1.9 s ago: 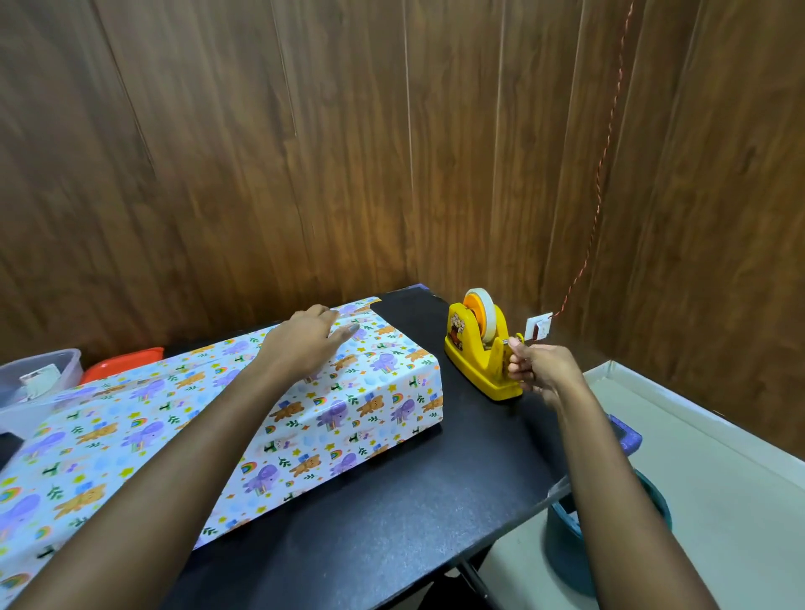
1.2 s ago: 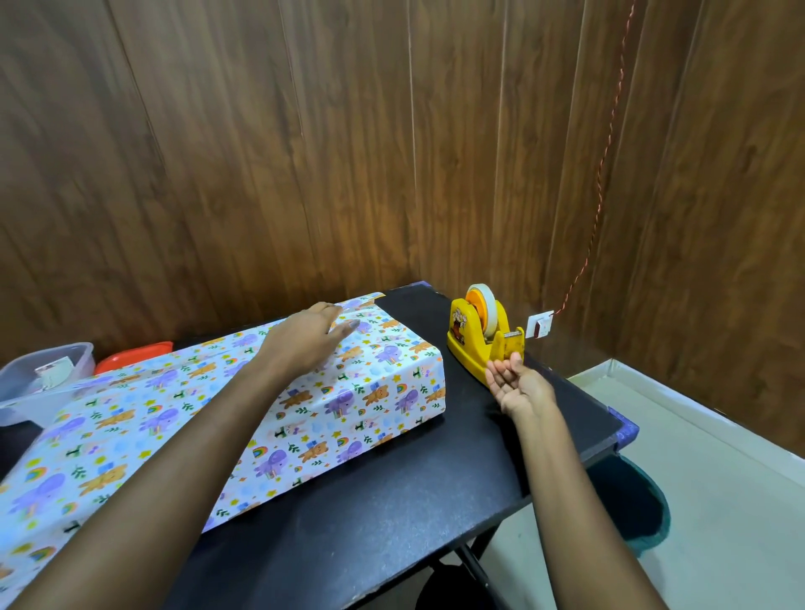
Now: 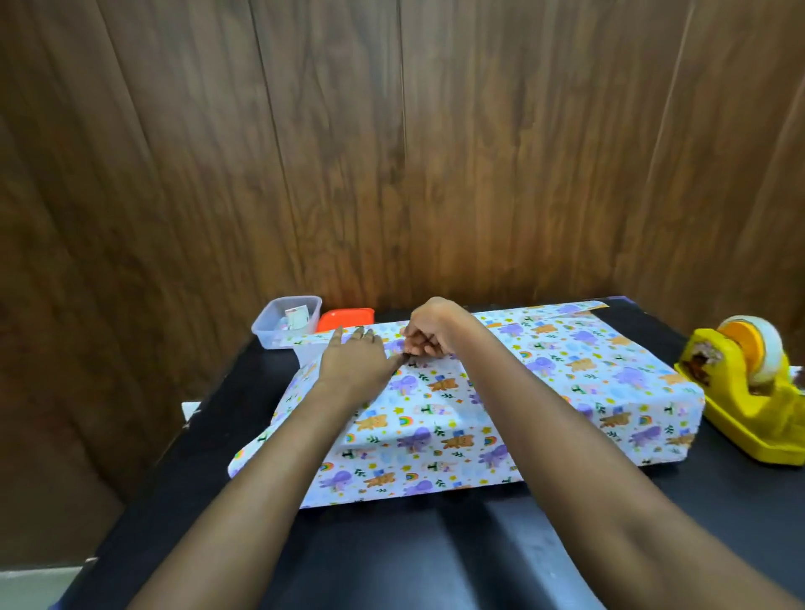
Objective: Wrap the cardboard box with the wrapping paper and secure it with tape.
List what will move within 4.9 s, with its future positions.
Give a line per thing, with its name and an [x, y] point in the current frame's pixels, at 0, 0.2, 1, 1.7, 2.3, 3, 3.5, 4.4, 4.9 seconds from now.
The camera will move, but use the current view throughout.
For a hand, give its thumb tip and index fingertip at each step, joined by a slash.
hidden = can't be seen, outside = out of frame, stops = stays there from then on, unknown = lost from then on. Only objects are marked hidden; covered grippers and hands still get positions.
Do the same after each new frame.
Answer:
cardboard box in patterned wrapping paper: [472, 402] [472, 402] [472, 402] [476, 398] [512, 403] [585, 395] [534, 367] [549, 375] [542, 371]
left hand: [405, 353]/[374, 331] [399, 351]/[378, 329] [392, 351]/[379, 331] [399, 352]/[381, 348] [459, 471]/[471, 404] [505, 392]/[446, 364] [456, 396]/[471, 407] [534, 288]/[531, 296] [517, 314]/[514, 285]
right hand: [411, 332]/[409, 340] [405, 334]/[401, 344] [407, 341]/[430, 349] [439, 328]/[443, 341] [533, 310]/[555, 328] [632, 295]/[637, 318] [549, 279]/[530, 285] [546, 305]/[528, 316] [543, 331]/[511, 298]

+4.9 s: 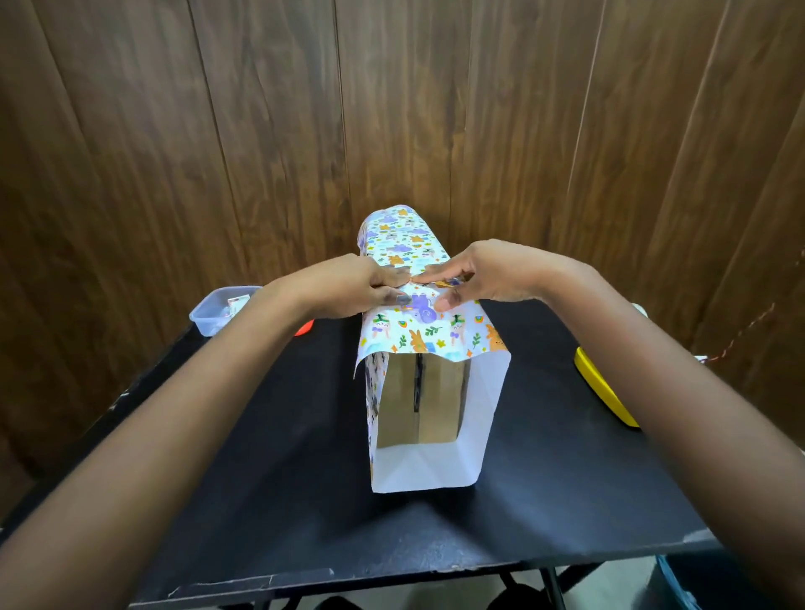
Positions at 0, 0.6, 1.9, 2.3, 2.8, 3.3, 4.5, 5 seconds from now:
left hand: [409, 293]/[415, 270] [417, 386]/[352, 285] [356, 334]/[373, 308] [396, 323]/[401, 263] [376, 317]/[401, 264] [414, 322]/[425, 259] [422, 334]/[452, 259] [379, 376]/[389, 302]
right hand: [429, 308]/[408, 280] [434, 287]/[422, 283] [409, 313]/[393, 269] [435, 326]/[402, 272] [452, 331]/[412, 264] [472, 320]/[428, 266] [555, 299]/[543, 297] [432, 278]/[422, 270]

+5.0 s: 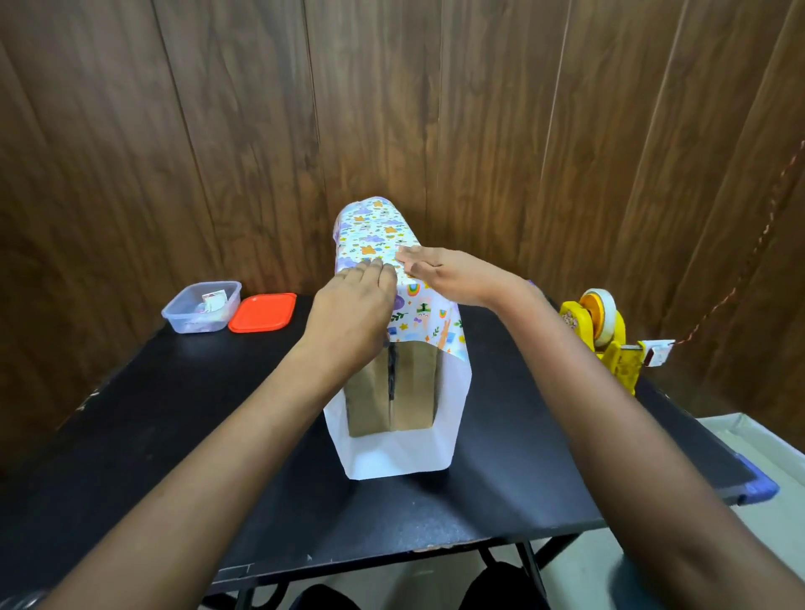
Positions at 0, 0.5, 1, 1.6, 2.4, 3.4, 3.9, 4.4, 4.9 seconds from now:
yellow tape dispenser: [601, 340] [601, 340] [599, 352] [575, 356] [517, 342] stops
left hand: [354, 365]/[362, 291] [372, 345]/[380, 280] [374, 349]/[379, 280] [377, 344]/[382, 277] [377, 347]/[382, 279] [378, 350]/[381, 279] [379, 344]/[381, 276] [379, 346]/[382, 281] [392, 322]/[397, 257]
right hand: [404, 266]/[395, 258] [425, 315]/[403, 261] [627, 306]/[635, 313] [569, 365]/[599, 361] [545, 325]/[542, 320] [542, 339]/[533, 354] [546, 339]/[534, 356] [542, 336]/[532, 347] [398, 351]/[392, 378]

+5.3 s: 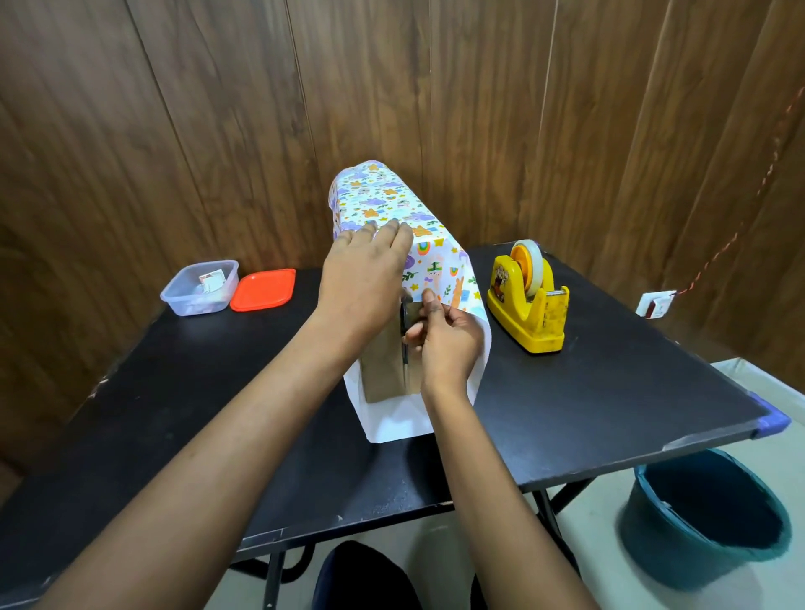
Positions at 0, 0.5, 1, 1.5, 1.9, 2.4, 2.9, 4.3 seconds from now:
left hand: [393, 296]/[392, 231] [398, 294]/[397, 226] [398, 287]/[398, 225] [403, 288]/[400, 221] [389, 295]/[392, 235] [395, 283]/[399, 222] [401, 294]/[398, 224] [415, 289]/[411, 224]
right hand: [427, 291]/[413, 323] [423, 313]/[413, 343] [421, 305]/[411, 322] [425, 301]/[414, 310] [417, 302]/[405, 315] [421, 293]/[408, 322] [416, 311]/[408, 350] [542, 276]/[555, 278]

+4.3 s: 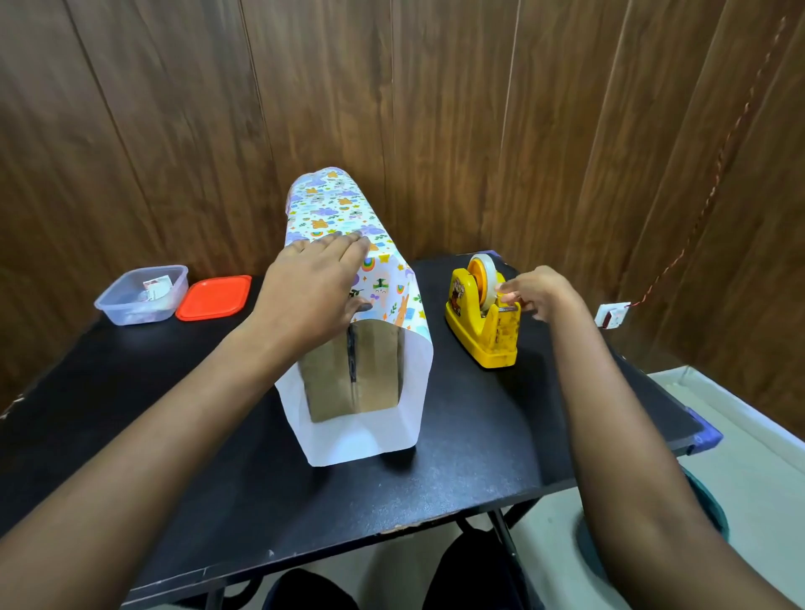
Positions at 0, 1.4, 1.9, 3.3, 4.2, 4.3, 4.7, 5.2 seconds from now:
cardboard box in patterned wrapping paper: [350, 306] [348, 307] [342, 310] [338, 308] [338, 305] [335, 307] [319, 311] [323, 338]
left hand: [361, 305]/[357, 238] [362, 301]/[368, 223] [310, 329]/[328, 251] [302, 326]/[325, 243] [313, 242]/[310, 240] [302, 238]/[320, 258] [231, 295]/[265, 286] [249, 378]/[267, 383]
right hand: [494, 291]/[508, 293] [487, 306]/[480, 319] [435, 346]/[434, 319] [308, 322]/[310, 378] [422, 239]/[407, 250] [408, 252]/[388, 276] [311, 210]/[295, 245] [326, 270]/[307, 292]

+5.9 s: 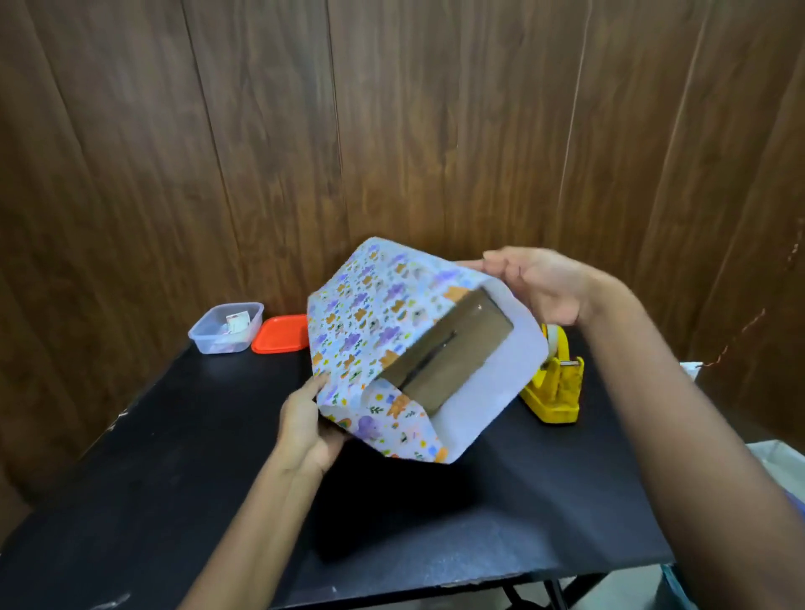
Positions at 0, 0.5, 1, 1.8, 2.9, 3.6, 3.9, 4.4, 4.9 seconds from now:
left hand: [336, 375]/[354, 366] [351, 345]/[371, 350] [400, 313]/[409, 274] [382, 337]/[407, 266] [386, 335]/[443, 283] [362, 360]/[437, 289] [354, 361]/[431, 291] [385, 333]/[437, 277] [379, 325]/[438, 270]
right hand: [486, 260]/[447, 277] [421, 288]/[407, 297] [418, 321]/[399, 291] [447, 333]/[408, 275] [551, 347]/[563, 345] [562, 362]/[567, 379] [561, 366]/[558, 384] [561, 372]/[558, 385] [449, 340]/[452, 357]

